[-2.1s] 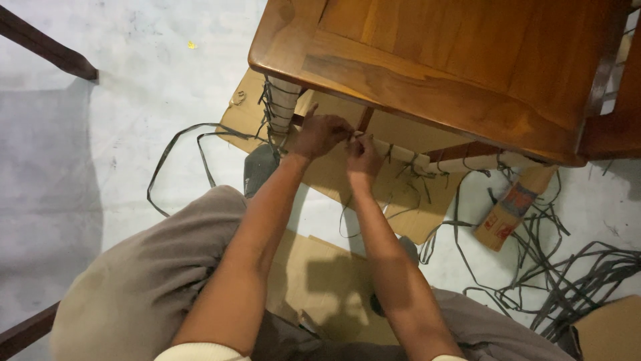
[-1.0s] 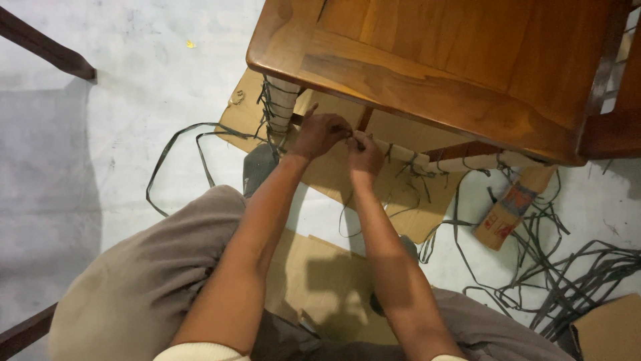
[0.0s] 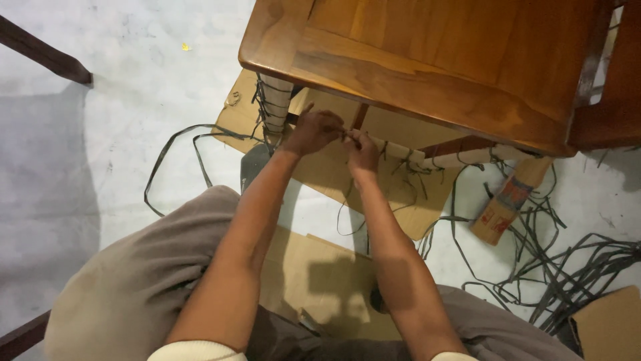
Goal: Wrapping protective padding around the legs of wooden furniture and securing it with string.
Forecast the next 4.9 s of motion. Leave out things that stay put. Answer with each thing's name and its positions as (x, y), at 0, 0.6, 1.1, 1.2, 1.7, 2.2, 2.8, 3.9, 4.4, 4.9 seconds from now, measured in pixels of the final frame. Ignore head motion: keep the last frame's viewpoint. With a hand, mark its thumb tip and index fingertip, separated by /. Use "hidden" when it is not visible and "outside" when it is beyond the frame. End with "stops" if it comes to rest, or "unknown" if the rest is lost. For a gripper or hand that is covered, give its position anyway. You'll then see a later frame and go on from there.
dark green string piece: (426, 244) (426, 244) (426, 244) (426, 244) (426, 244) (426, 244) (426, 244) (426, 244) (431, 225) (382, 230)
left hand: (340, 133)/(339, 132) (339, 135)/(339, 133) (339, 135)/(341, 131) (341, 133)/(342, 127) (339, 127)/(340, 123) (329, 141)/(324, 113) (330, 203)/(340, 198) (331, 202)/(334, 198) (330, 206)/(334, 202) (346, 194)/(344, 190)
right hand: (348, 138)/(347, 134) (346, 143)/(346, 142) (339, 164)/(343, 161) (338, 173)/(339, 171) (352, 198)/(353, 197) (326, 221)/(330, 224) (339, 214)/(336, 206) (382, 209)/(382, 205) (398, 219)/(401, 212) (349, 214)/(344, 202)

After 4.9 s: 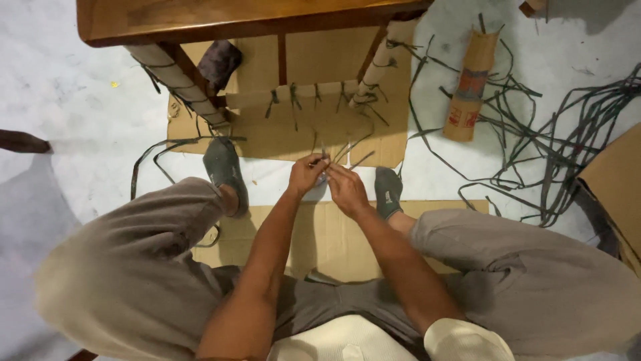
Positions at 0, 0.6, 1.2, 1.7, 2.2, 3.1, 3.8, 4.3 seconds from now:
dark green string piece: (339, 166) (322, 161) (291, 128) (284, 78) (290, 102) (284, 94) (275, 59) (274, 46)
left hand: (328, 164)/(327, 162) (305, 140)/(304, 140) (290, 122)/(289, 115) (292, 86)/(286, 83) (290, 83)/(287, 83) (300, 85)/(301, 86) (301, 99)/(300, 87) (302, 88)/(306, 78)
right hand: (332, 177)/(323, 169) (331, 167)/(331, 168) (308, 151)/(315, 131) (305, 115)/(298, 116) (309, 133)/(307, 137) (297, 114)/(295, 117) (301, 72)/(305, 87) (286, 61)/(302, 65)

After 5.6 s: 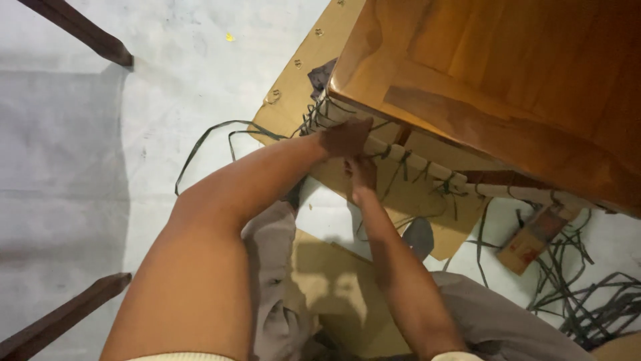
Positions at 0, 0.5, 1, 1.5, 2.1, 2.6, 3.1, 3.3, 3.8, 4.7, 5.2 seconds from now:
dark green string piece: (357, 149) (346, 147) (339, 145) (354, 138) (354, 134) (354, 138) (352, 138) (347, 140) (341, 141) (353, 127) (359, 128)
left hand: (362, 146)/(362, 127) (366, 124)/(366, 124) (355, 127)/(356, 128) (354, 130)/(354, 133) (352, 128)/(352, 126) (355, 131)/(353, 128) (351, 122)/(350, 122) (356, 109)/(347, 115) (334, 114)/(326, 115) (357, 122)/(357, 120) (350, 126)/(355, 124)
right hand: (345, 152)/(347, 155) (347, 153)/(350, 153) (338, 161)/(342, 165) (361, 139)/(358, 137) (357, 138)/(356, 137) (357, 138)/(351, 139) (354, 138)/(352, 145) (347, 143)/(348, 149) (340, 150)/(342, 150) (354, 131)/(352, 128) (356, 129)/(351, 131)

